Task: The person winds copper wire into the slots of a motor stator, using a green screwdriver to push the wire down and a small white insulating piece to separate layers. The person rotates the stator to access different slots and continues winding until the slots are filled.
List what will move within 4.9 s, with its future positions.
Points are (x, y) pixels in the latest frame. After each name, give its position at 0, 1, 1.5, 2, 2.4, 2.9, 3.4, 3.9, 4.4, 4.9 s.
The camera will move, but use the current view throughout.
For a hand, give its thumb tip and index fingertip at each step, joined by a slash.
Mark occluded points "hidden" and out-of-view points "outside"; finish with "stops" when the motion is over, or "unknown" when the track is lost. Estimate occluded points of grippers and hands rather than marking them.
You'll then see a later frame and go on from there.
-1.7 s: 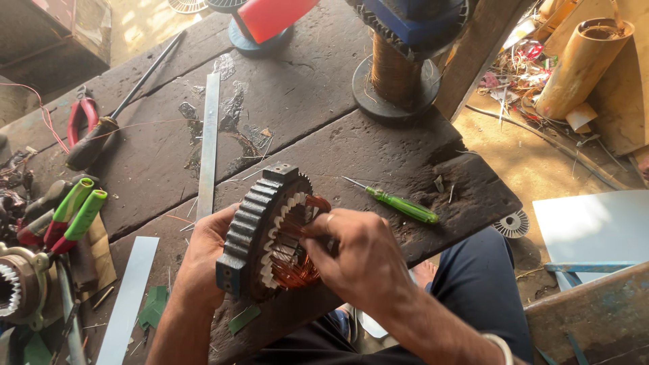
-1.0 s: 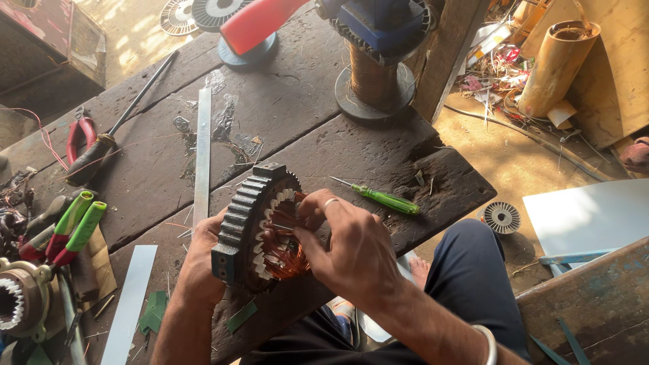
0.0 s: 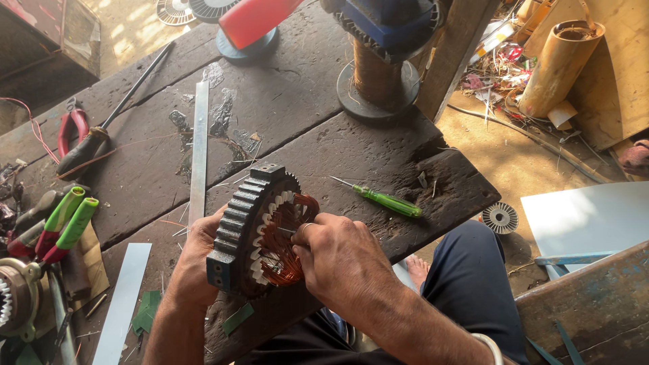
small green screwdriver: (385, 201) (385, 201) (385, 201) (385, 201) (385, 201) (374, 198) (337, 277) (308, 265) (326, 285) (408, 264)
left hand: (253, 241)/(258, 211) (248, 230)/(247, 231) (249, 245)/(250, 232) (254, 236)/(255, 229) (259, 235)/(262, 224) (259, 232)/(259, 219) (254, 229)/(260, 209) (256, 236)/(261, 212) stops
right hand: (295, 249)/(301, 249) (286, 248)/(292, 246) (289, 251)/(288, 245) (291, 262)/(295, 252) (286, 261)/(290, 252) (370, 209)/(372, 174) (331, 292)/(323, 260) (295, 275)/(293, 251) (320, 303)/(310, 261) (386, 267)/(381, 234)

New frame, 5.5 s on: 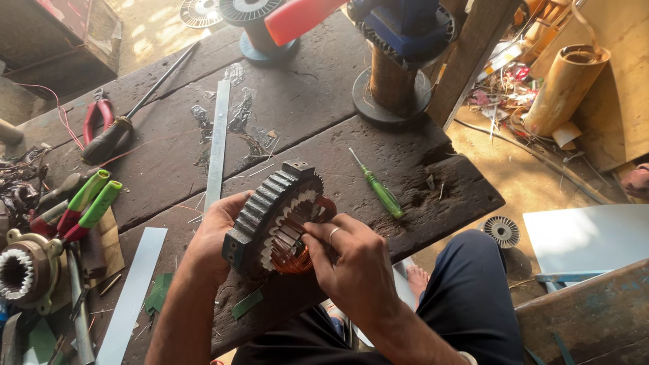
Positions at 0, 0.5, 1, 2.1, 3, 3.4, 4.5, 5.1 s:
left hand: (273, 222)/(275, 202) (274, 226)/(279, 209) (275, 224)/(281, 204) (269, 232)/(280, 202) (263, 231)/(276, 203) (269, 228)/(276, 209) (270, 207)/(278, 197) (270, 208)/(277, 202)
right hand: (306, 236)/(308, 225) (303, 232)/(310, 231) (307, 223)/(315, 225) (303, 248)/(307, 226) (306, 248)/(306, 233) (304, 244)/(306, 238) (305, 240)/(308, 232) (307, 247)/(302, 240)

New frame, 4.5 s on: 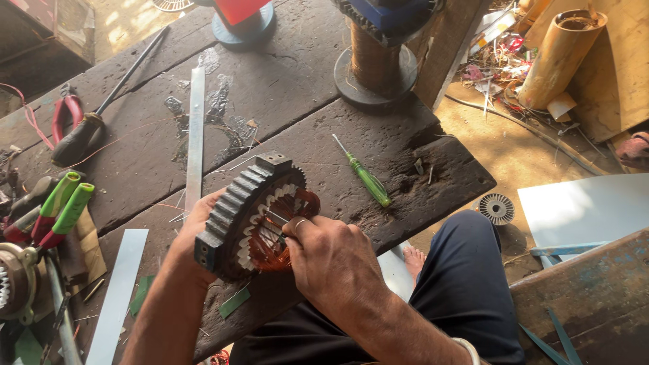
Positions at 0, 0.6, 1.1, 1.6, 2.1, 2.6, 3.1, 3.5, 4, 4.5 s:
small green screwdriver: (367, 179) (367, 179) (367, 179) (367, 179) (367, 179) (378, 184) (312, 244) (311, 235) (325, 257) (405, 221)
left hand: (250, 204)/(260, 193) (251, 205)/(259, 198) (249, 211)/(258, 200) (249, 211)/(259, 200) (248, 210)/(256, 199) (239, 200)/(250, 197) (236, 198)/(248, 196) (236, 200)/(248, 197) (243, 203)/(252, 198) (249, 213)/(259, 199)
right hand: (287, 238)/(290, 230) (291, 245)/(286, 237) (318, 275)/(281, 227) (322, 286)/(286, 230) (298, 277)/(283, 241) (374, 186)/(377, 174) (296, 247)/(299, 232) (294, 238)/(302, 232) (307, 255)/(315, 246) (380, 221)/(380, 205)

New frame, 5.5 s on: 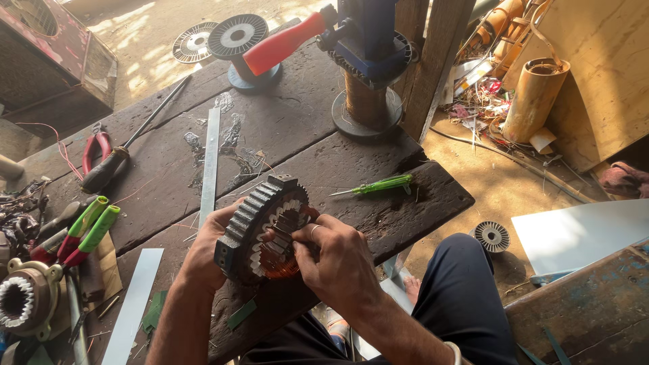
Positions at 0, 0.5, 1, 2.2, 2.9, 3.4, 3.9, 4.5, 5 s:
left hand: (262, 235)/(266, 211) (259, 232)/(268, 222) (258, 243)/(272, 221) (262, 233)/(269, 220) (262, 226)/(269, 211) (264, 231)/(271, 212) (264, 232)/(266, 223) (262, 237)/(264, 232) (265, 238)/(259, 235)
right hand: (298, 243)/(296, 235) (297, 239)/(299, 236) (297, 243)/(309, 238) (295, 253)/(295, 249) (295, 250)/(295, 246) (293, 250)/(282, 235) (291, 255)/(277, 241) (295, 261)/(287, 248) (289, 260)/(285, 253)

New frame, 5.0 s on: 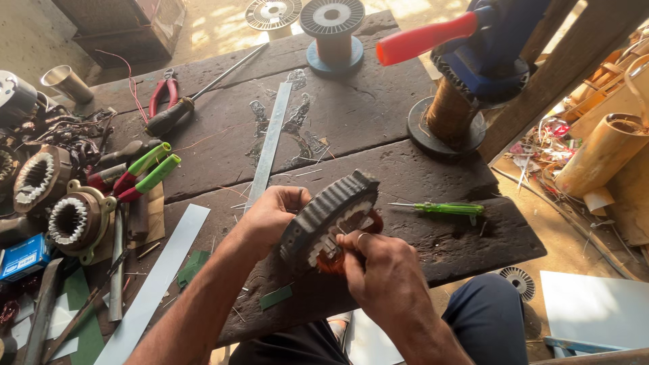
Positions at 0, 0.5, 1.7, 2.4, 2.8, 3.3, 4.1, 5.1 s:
small green screwdriver: (446, 208) (446, 208) (472, 290) (376, 249) (392, 276) (367, 256) (388, 282) (382, 285)
right hand: (347, 249)/(343, 241) (349, 255)/(347, 239) (455, 297)/(441, 267) (355, 250)/(359, 242) (374, 277)/(378, 258) (348, 258)/(354, 243) (367, 284)/(374, 264) (369, 284)/(371, 263)

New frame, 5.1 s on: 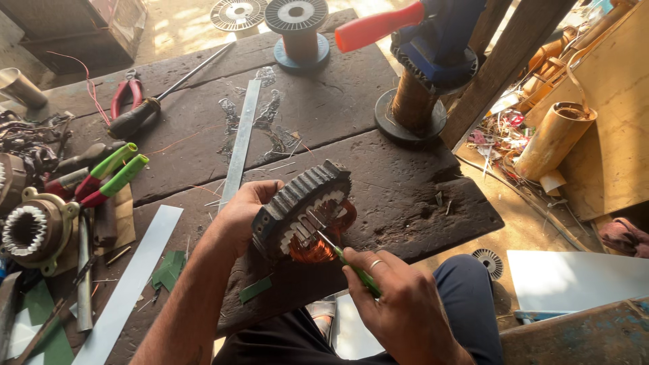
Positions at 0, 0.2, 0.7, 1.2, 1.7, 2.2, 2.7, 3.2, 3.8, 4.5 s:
small green screwdriver: (359, 272) (391, 276) (405, 195) (411, 190) stops
left hand: (299, 204)/(298, 204) (298, 203)/(299, 201) (299, 203)/(301, 197) (298, 205)/(301, 196) (306, 219)/(312, 206) (295, 209)/(301, 196) (297, 205)/(298, 198) (300, 209)/(306, 192) (298, 202)/(301, 195) (297, 208)/(297, 198)
right hand: (346, 269)/(347, 249) (378, 277)/(379, 255) (397, 202)/(409, 181) (324, 232)/(322, 223) (323, 231)/(324, 228) (323, 237)/(321, 231) (323, 234)/(318, 224) (321, 239)/(313, 222) (319, 241)/(314, 225) (319, 245)/(312, 227)

